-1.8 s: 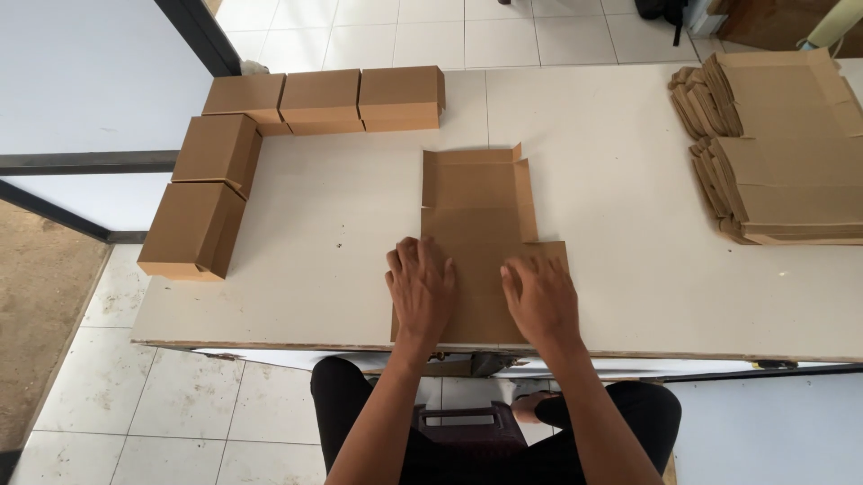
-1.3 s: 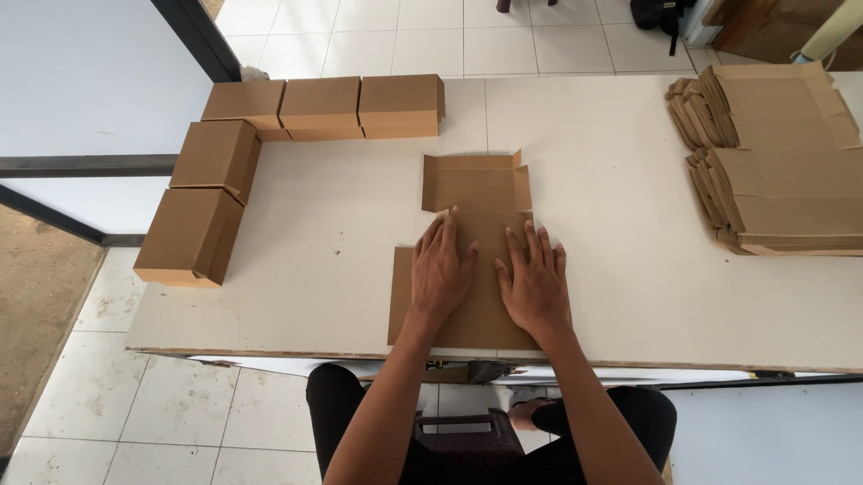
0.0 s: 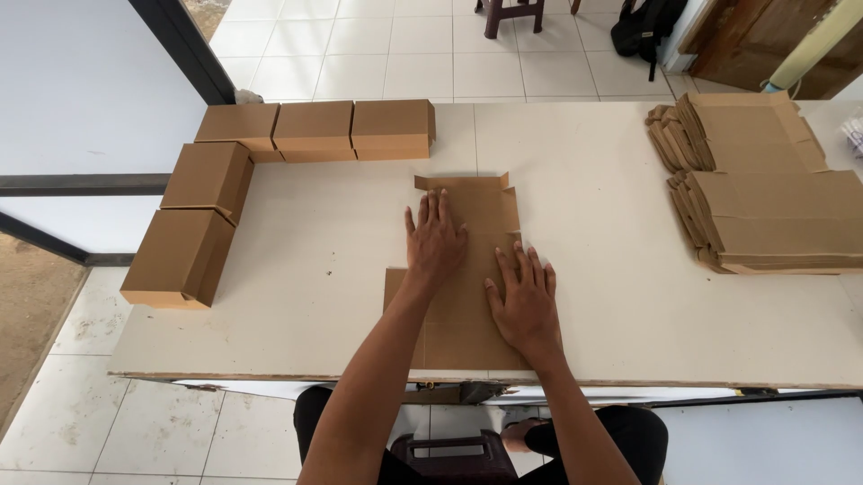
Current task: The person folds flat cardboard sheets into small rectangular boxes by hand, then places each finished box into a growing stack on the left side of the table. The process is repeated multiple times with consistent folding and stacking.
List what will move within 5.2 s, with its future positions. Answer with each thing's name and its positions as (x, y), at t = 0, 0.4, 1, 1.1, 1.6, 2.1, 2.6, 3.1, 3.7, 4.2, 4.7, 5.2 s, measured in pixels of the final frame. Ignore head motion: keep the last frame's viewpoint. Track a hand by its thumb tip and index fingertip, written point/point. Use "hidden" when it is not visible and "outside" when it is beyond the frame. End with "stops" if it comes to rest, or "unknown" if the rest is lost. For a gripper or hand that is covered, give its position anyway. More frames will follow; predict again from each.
left hand: (464, 228)/(443, 194) (473, 260)/(459, 231) (445, 208)/(411, 182) (448, 204)/(416, 176) (478, 222)/(482, 208) (492, 260)/(494, 235) (465, 327)/(467, 292) (468, 294)/(470, 268) (406, 306)/(378, 291) (429, 305)/(425, 271) (429, 307)/(425, 267) (435, 283)/(430, 263)
right hand: (488, 279)/(497, 252) (487, 280)/(496, 252) (488, 281)/(496, 253) (488, 280)/(497, 254) (489, 281)/(497, 255) (491, 285)/(498, 253) (521, 285)/(539, 263) (530, 310)/(557, 289) (517, 296)/(553, 278) (508, 291)/(525, 279) (505, 294)/(517, 272) (510, 264)/(508, 257)

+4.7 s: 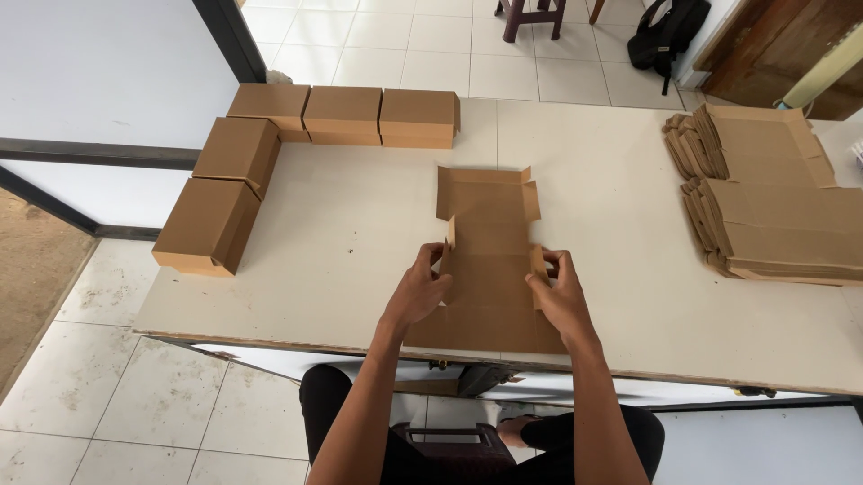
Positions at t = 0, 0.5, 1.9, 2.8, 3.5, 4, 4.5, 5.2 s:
left hand: (451, 284)/(448, 248) (453, 266)/(447, 249) (467, 248)/(457, 238) (466, 269)/(457, 254) (463, 402)/(446, 270) (481, 393)/(448, 267) (442, 310)/(435, 246) (456, 246)/(450, 241)
right hand: (524, 277)/(536, 259) (534, 248)/(529, 243) (518, 368)/(523, 258) (539, 300)/(557, 279) (532, 299)/(548, 276) (531, 297)/(546, 275) (547, 294)/(541, 282) (540, 280)/(540, 262)

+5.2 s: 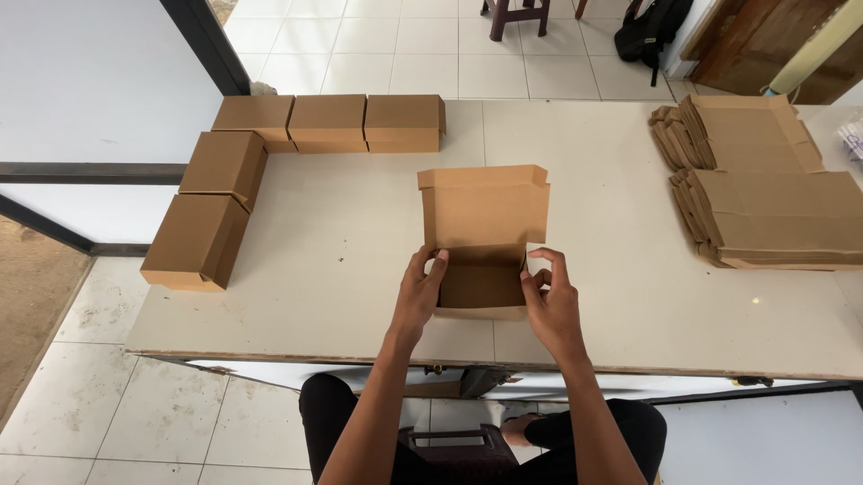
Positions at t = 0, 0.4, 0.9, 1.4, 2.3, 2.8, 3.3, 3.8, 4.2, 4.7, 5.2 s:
brown cardboard box blank: (483, 251) (484, 258) (485, 280) (482, 284) (481, 278) (482, 272) (484, 271) (486, 265) (484, 265) (491, 257) (493, 277)
left hand: (444, 248)/(438, 243) (436, 250)/(450, 238) (414, 279)/(441, 235) (444, 314)/(432, 254) (436, 299)/(425, 257) (431, 286)/(418, 274) (451, 289)/(427, 257) (504, 326)/(469, 252) (522, 319)/(471, 252) (528, 309)/(480, 245) (465, 305)/(473, 273)
right hand: (529, 277)/(529, 259) (528, 271)/(516, 260) (572, 269)/(534, 253) (511, 289)/(525, 259) (515, 286)/(532, 260) (512, 288)/(534, 262) (532, 292)/(537, 273) (520, 306)/(535, 278) (526, 300)/(529, 272) (538, 298)/(535, 264) (521, 300)/(535, 262)

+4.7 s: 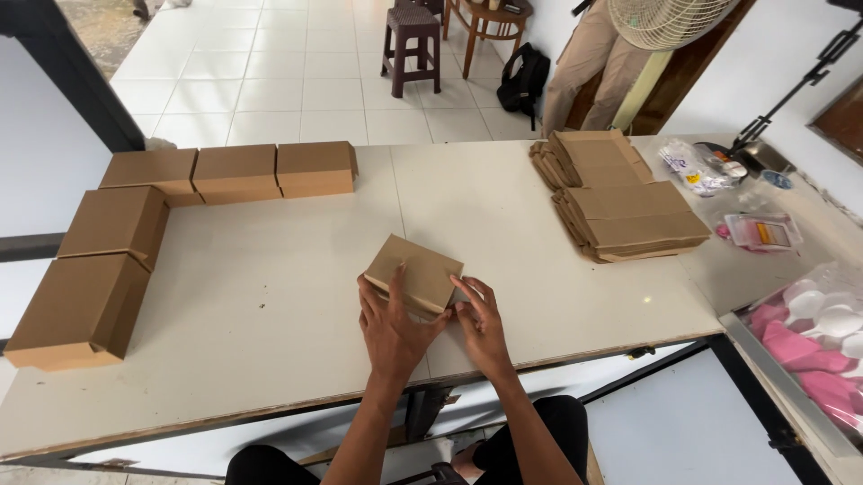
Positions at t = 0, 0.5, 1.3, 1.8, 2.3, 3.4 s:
brown cardboard box blank: (414, 275) (417, 291) (408, 291) (277, 235) (127, 144) (131, 130)
left hand: (453, 318)/(402, 265) (395, 321)/(398, 289) (382, 321)/(371, 280) (238, 255)/(235, 236) (82, 148)/(84, 130) (264, 306)/(269, 287)
right hand: (461, 306)/(454, 276) (446, 309)/(453, 273) (439, 312)/(444, 273) (366, 284)/(375, 245) (362, 307)/(365, 279) (365, 304)/(364, 286)

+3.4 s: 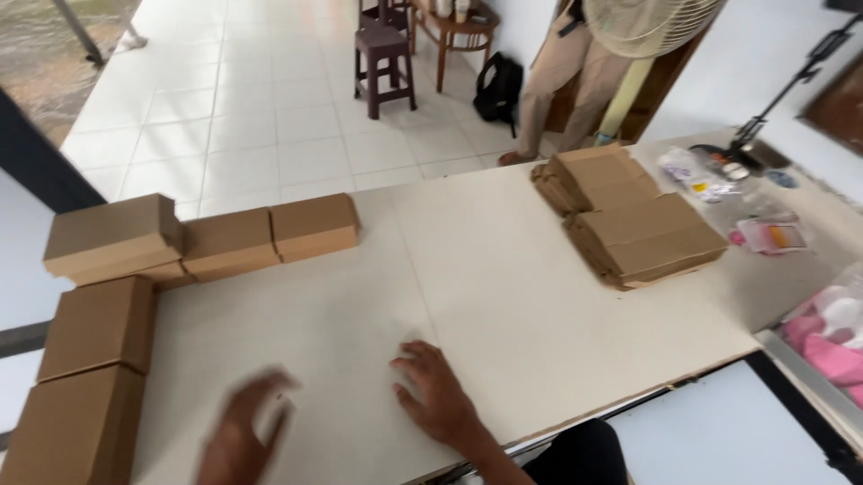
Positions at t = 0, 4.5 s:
left hand: (285, 406)/(288, 383) (378, 431)/(371, 417)
right hand: (396, 387)/(391, 364) (677, 183)/(664, 183)

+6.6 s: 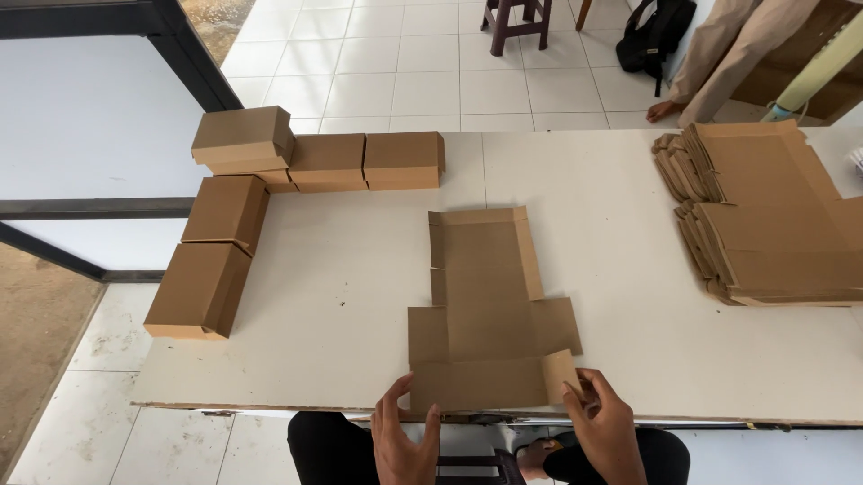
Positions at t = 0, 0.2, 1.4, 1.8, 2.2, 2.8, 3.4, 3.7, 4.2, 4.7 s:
brown cardboard box blank: (488, 313) (489, 311) (482, 313) (487, 307) (488, 306) (488, 291) (484, 282) (484, 283) (489, 287) (490, 290)
left hand: (434, 410)/(411, 376) (450, 394)/(421, 365) (438, 375)/(437, 373) (461, 377)/(449, 362) (438, 381)/(448, 348) (453, 312)/(434, 305) (443, 325)/(432, 281) (446, 324)/(442, 287) (453, 318)/(438, 273) (454, 294)/(450, 276)
right hand: (565, 390)/(569, 378) (537, 390)/(545, 365) (544, 377)/(547, 357) (543, 363)/(536, 338) (543, 362)/(535, 338) (541, 328)/(542, 320) (527, 331)/(556, 280) (527, 327)/(530, 291) (526, 322)/(542, 281) (560, 299)/(547, 277)

